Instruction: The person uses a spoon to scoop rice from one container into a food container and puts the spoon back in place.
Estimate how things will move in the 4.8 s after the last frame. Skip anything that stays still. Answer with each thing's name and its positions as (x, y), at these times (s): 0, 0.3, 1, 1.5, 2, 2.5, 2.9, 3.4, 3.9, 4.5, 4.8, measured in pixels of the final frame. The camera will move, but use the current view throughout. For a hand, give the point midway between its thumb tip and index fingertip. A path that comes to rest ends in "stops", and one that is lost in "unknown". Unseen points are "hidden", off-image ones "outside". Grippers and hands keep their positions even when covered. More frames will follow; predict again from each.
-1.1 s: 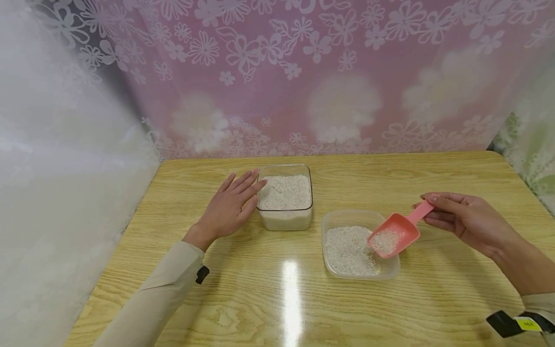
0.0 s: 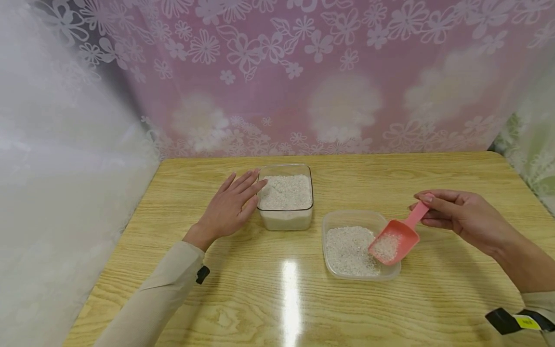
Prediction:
pink plastic scoop: (400, 236) (400, 238) (392, 232) (387, 229) (390, 226) (373, 195) (336, 171) (315, 174) (299, 186) (297, 192) (295, 192)
right hand: (428, 199) (425, 199) (411, 192) (405, 197) (414, 193) (408, 161) (376, 142) (345, 141) (320, 155) (326, 169) (325, 170)

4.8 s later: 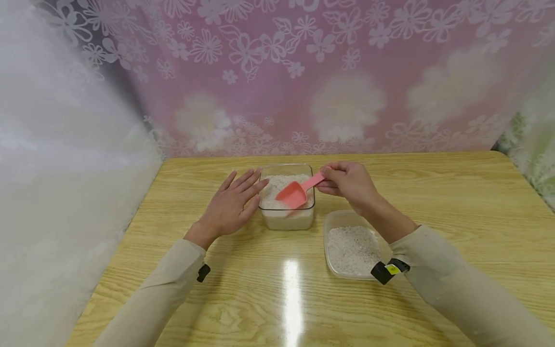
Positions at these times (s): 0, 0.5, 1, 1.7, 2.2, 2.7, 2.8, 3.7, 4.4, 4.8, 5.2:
pink plastic scoop: (297, 192) (294, 192) (297, 189) (313, 178) (348, 185) (382, 205) (387, 211) (397, 229) (404, 228) stops
right hand: (327, 169) (327, 170) (332, 170) (351, 163) (386, 168) (420, 187) (424, 192) (435, 207) (445, 203) (445, 201) (445, 198)

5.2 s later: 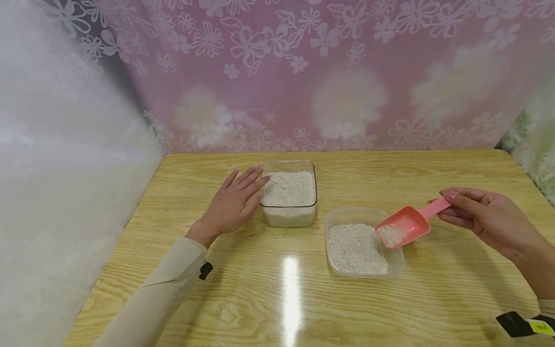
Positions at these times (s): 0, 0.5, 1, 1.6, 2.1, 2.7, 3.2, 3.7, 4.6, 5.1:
pink plastic scoop: (409, 223) (409, 223) (409, 222) (404, 216) (399, 209) (399, 205) (373, 174) (335, 164) (292, 188) (290, 189)
right hand: (450, 196) (450, 194) (449, 193) (445, 187) (438, 184) (443, 179) (424, 151) (377, 140) (322, 162) (321, 165)

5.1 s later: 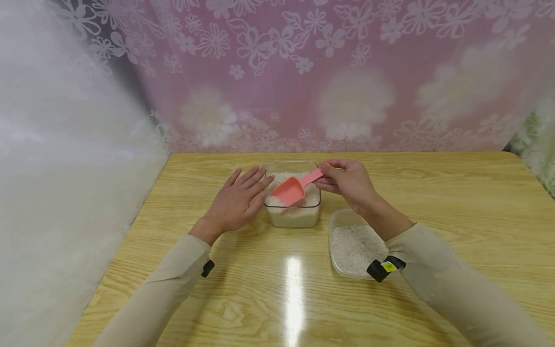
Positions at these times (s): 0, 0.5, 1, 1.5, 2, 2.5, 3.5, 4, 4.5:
pink plastic scoop: (294, 189) (296, 187) (318, 174) (350, 173) (401, 190) (411, 208) (414, 210) (417, 211) (408, 216)
right hand: (326, 166) (332, 167) (357, 159) (394, 160) (446, 178) (458, 193) (466, 192) (468, 192) (456, 196)

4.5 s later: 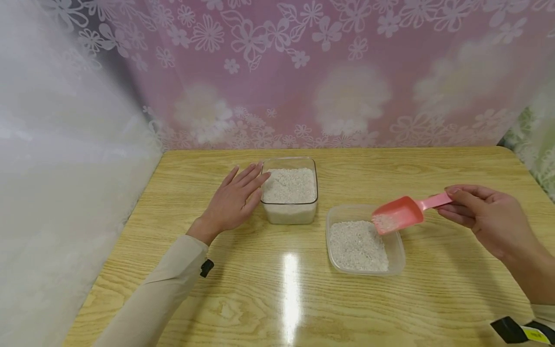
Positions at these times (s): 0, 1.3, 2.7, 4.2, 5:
pink plastic scoop: (405, 212) (378, 224) (385, 175) (301, 180) (300, 184)
right hand: (453, 191) (417, 200) (436, 153) (338, 158) (336, 163)

